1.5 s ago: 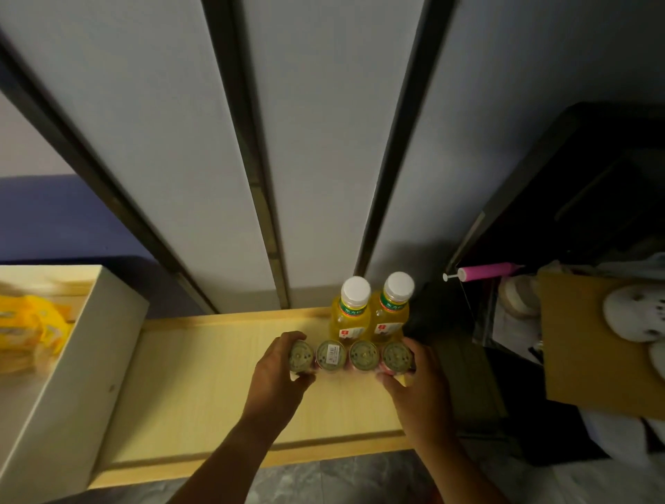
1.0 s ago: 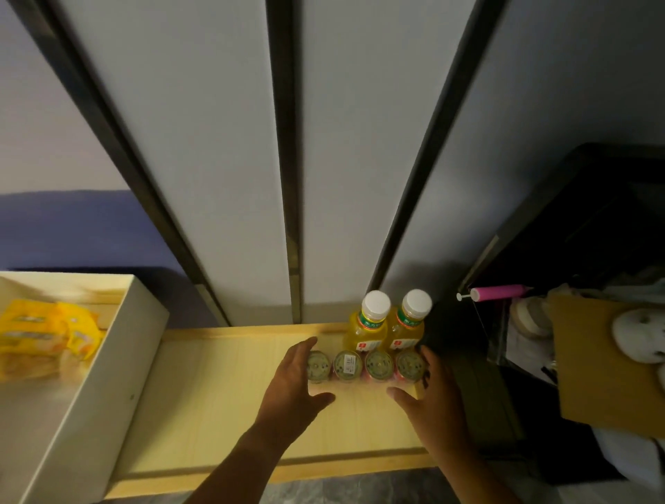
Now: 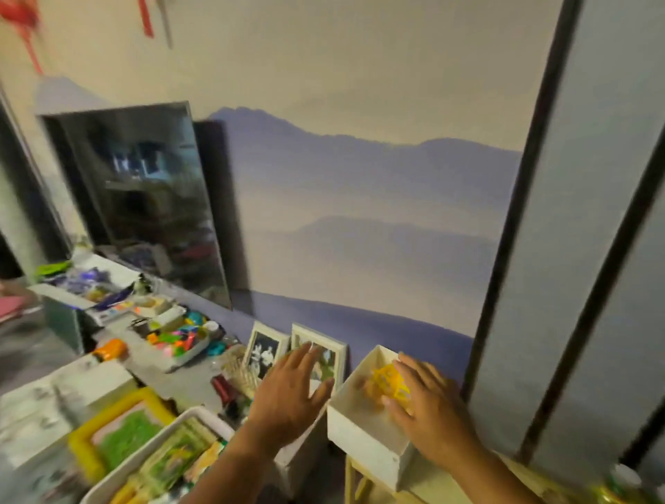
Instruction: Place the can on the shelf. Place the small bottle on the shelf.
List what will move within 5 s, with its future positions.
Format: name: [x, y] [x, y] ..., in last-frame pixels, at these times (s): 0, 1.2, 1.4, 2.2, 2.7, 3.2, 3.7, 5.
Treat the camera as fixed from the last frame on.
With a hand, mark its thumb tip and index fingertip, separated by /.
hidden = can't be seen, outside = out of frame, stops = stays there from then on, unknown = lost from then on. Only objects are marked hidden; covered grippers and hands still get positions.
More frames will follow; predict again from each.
small white bottle: hidden [108, 484] [108, 484] outside outside [153, 503] [162, 418] [461, 461]
small white bottle: hidden [119, 494] [119, 494] [155, 501] outside [145, 498] [162, 429] [480, 471]
left hand: [333, 374]/[320, 339] [84, 371]/[108, 357] [109, 400]/[132, 388] outside/[153, 502] outside outside/[160, 491] [153, 436]/[173, 410] [455, 470]/[465, 457]
right hand: [385, 394]/[392, 358] [115, 382]/[153, 369] [139, 414]/[169, 402] outside outside outside/[163, 494] [150, 451]/[179, 429] [460, 478]/[485, 467]

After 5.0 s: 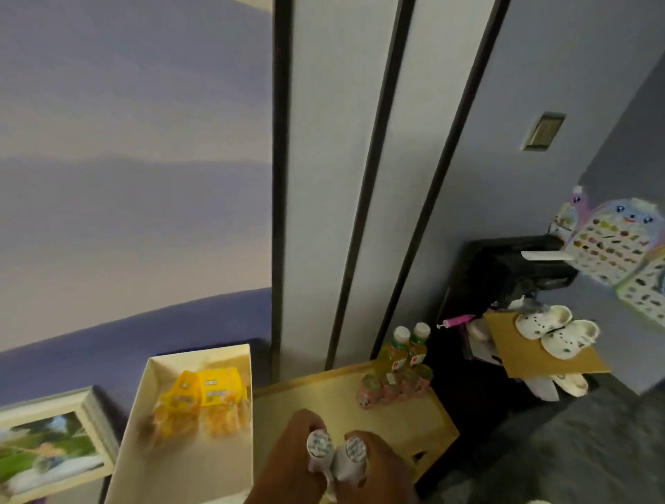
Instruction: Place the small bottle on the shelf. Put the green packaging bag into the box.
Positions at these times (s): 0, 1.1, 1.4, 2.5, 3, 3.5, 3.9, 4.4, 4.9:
small white bottle: [320, 451] [349, 365] [353, 367] [349, 373] stops
small white bottle: [351, 459] [363, 358] [363, 360] hidden hidden hidden hidden hidden hidden
left hand: [319, 467]/[321, 442] [353, 379]/[352, 357] [358, 379]/[358, 361] [320, 336]/[284, 298] unknown
right hand: [329, 476]/[346, 440] [359, 371]/[360, 354] [356, 371]/[357, 352] [357, 326]/[350, 279] outside unknown

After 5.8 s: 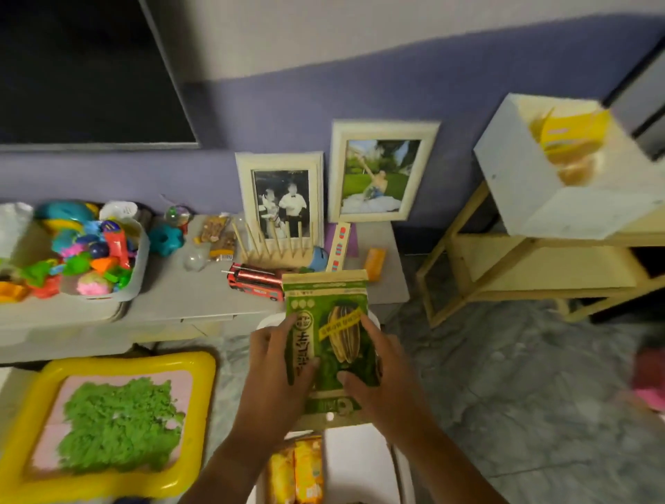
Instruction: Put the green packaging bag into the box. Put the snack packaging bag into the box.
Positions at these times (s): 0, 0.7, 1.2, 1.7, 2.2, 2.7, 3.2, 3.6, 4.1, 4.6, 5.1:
green sunflower seed bag: [328, 346] outside outside [637, 101] [561, 159] stops
left hand: [314, 361]/[296, 314] outside outside [639, 119]/[613, 76] [570, 181]/[544, 141] [639, 73]/[591, 70] outside unknown
right hand: [341, 371]/[363, 317] outside outside [647, 129]/outside [577, 199]/[574, 155] [655, 82]/[631, 78] outside outside unknown

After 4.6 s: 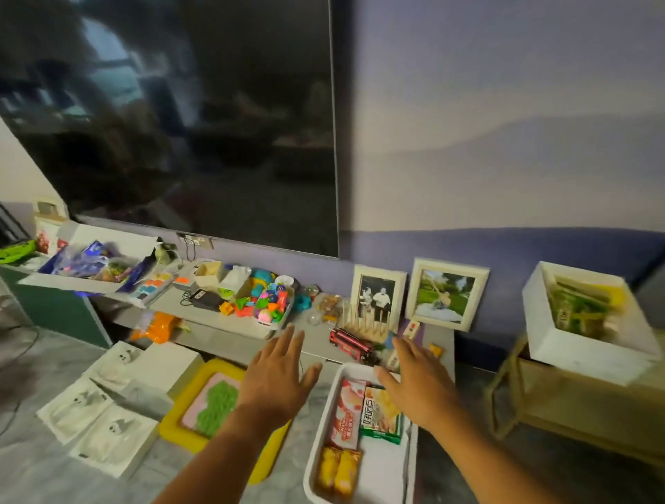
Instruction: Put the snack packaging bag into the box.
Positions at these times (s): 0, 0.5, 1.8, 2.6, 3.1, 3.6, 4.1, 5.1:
pink wafer packet: [348, 413] [348, 413] [355, 366] [546, 258] [658, 299] [583, 294] [573, 297] [567, 305]
green and orange cracker packet: [381, 414] [381, 414] [383, 372] [627, 283] outside [645, 308] [607, 310] [609, 324]
left hand: [322, 358]/[302, 324] [354, 399]/[350, 379] [350, 371]/[359, 346] [549, 263]/[551, 223] outside/[662, 272] [591, 287]/[590, 282] [580, 299]/[575, 268] outside/[638, 204]
right hand: [377, 362]/[395, 331] [381, 414]/[391, 395] [379, 378]/[399, 356] [628, 308]/outside outside [650, 304]/outside [600, 323]/[629, 302] outside

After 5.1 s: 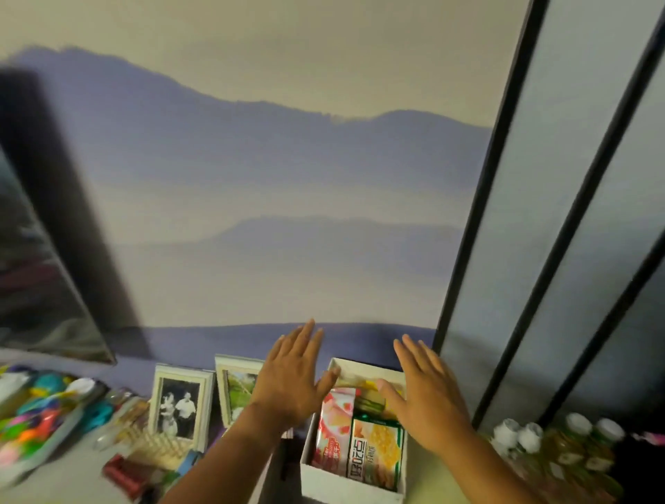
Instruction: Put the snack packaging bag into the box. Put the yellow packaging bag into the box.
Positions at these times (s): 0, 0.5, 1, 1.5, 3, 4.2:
small yellow snack packet: outside outside outside outside outside [341, 454]
small yellow snack packet: outside outside outside outside outside [365, 461]
left hand: [338, 366]/[322, 325] outside unknown
right hand: [381, 377]/[399, 335] outside/[128, 431] outside outside outside [336, 442]/[364, 430]

